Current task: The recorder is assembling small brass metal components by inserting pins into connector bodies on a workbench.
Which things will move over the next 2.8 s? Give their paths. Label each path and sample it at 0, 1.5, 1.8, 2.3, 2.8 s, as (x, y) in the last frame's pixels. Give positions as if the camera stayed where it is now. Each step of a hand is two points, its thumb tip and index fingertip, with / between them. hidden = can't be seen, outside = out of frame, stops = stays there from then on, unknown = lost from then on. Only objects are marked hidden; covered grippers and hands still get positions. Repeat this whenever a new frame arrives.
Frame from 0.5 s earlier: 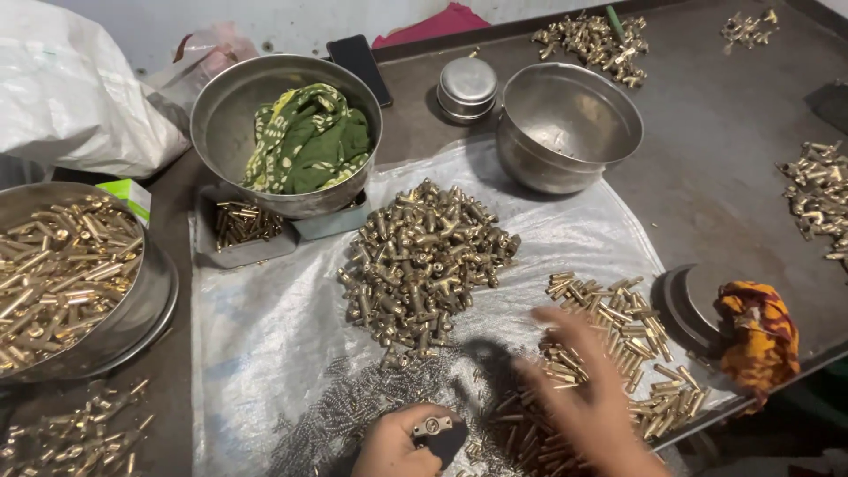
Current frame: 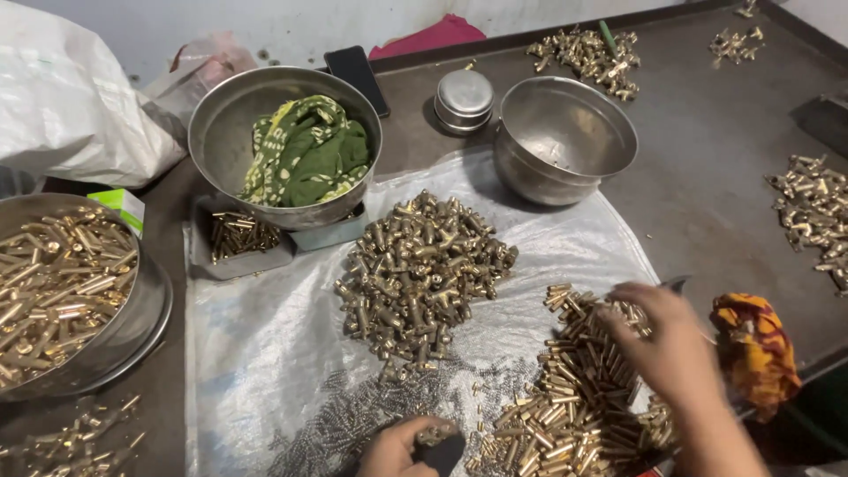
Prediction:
handful of brass connector bodies: (435, 435) (440, 455) (435, 444) (437, 444) (440, 473)
left hand: (436, 466)/(448, 428) (453, 412)/(468, 445) (435, 400)/(458, 432) (430, 410)/(449, 429) (453, 420)/(466, 449)
right hand: (602, 315)/(612, 296) (522, 370)/(525, 359) (485, 386)/(495, 378) (467, 434)/(462, 420) (461, 449)/(470, 436)

